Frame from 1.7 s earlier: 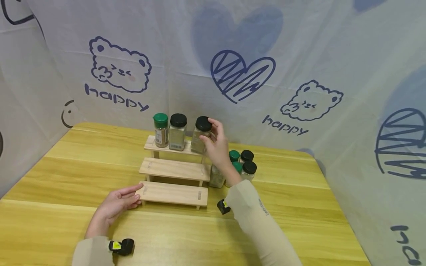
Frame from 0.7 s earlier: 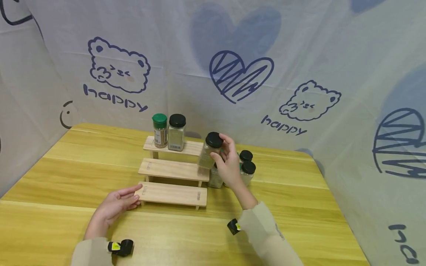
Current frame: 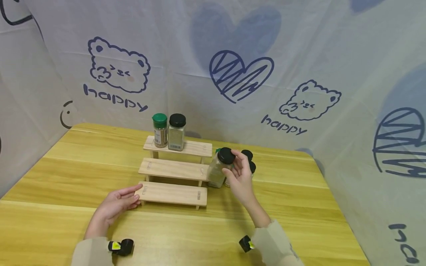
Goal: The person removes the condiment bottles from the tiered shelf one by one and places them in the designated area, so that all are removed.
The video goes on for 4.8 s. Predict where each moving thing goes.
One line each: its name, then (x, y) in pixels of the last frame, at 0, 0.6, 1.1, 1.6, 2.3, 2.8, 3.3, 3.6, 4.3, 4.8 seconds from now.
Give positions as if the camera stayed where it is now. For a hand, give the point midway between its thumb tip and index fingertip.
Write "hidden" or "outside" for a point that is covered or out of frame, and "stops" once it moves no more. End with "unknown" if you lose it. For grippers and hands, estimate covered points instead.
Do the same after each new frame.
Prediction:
black-capped glass jar of brownish spice: (220, 167) (223, 179) (219, 185) (216, 189) (215, 190) (216, 189) stops
right hand: (225, 158) (228, 172) (223, 178) (220, 183) (218, 184) (218, 183) (219, 181) (218, 180) (212, 171) (201, 157)

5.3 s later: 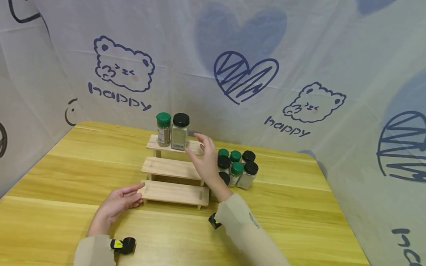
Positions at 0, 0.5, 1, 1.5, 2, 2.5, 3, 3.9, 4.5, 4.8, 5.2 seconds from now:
black-capped glass jar of pale spice: (180, 132) (180, 132) (180, 132) (183, 133) (188, 133) (197, 136) (209, 146) (225, 162) (243, 170) (248, 173) (247, 177)
right hand: (190, 140) (183, 127) (180, 124) (185, 126) (190, 126) (201, 130) (213, 138) (231, 152) (249, 163) (254, 167) (253, 172)

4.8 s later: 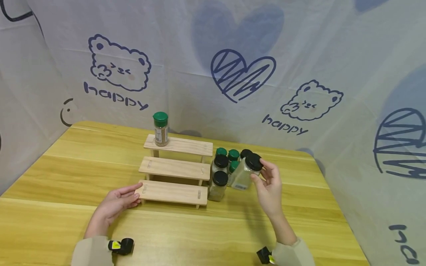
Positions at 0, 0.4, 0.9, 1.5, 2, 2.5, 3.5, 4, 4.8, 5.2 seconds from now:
black-capped glass jar of pale spice: (246, 172) (245, 176) (237, 183) (233, 186) stops
right hand: (252, 166) (251, 171) (242, 178) (235, 181) (235, 181) (235, 180) (236, 184) (223, 186) (200, 180) (191, 175)

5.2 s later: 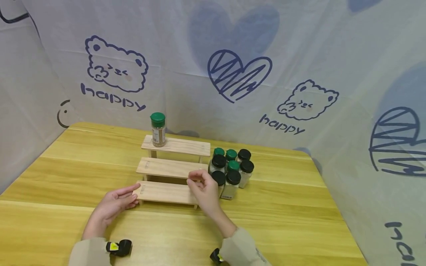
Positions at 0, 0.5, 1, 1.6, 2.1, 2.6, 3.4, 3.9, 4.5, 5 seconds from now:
green-capped spice bottle with label: (158, 129) (158, 129) (158, 129) (158, 129) (158, 129) (158, 130) (160, 132) (166, 134) (182, 141) (195, 148)
right hand: (189, 175) (183, 165) (175, 152) (168, 131) (161, 124) (158, 125) (162, 127) (167, 127) (183, 132) (198, 138)

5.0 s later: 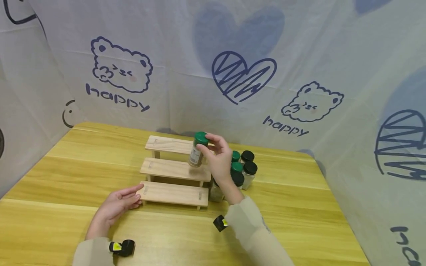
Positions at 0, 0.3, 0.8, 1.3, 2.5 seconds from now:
green-capped spice bottle with label: (198, 149) (210, 155) (228, 164) (247, 170) hidden
right hand: (202, 140) (213, 147) (232, 154) (251, 159) unknown

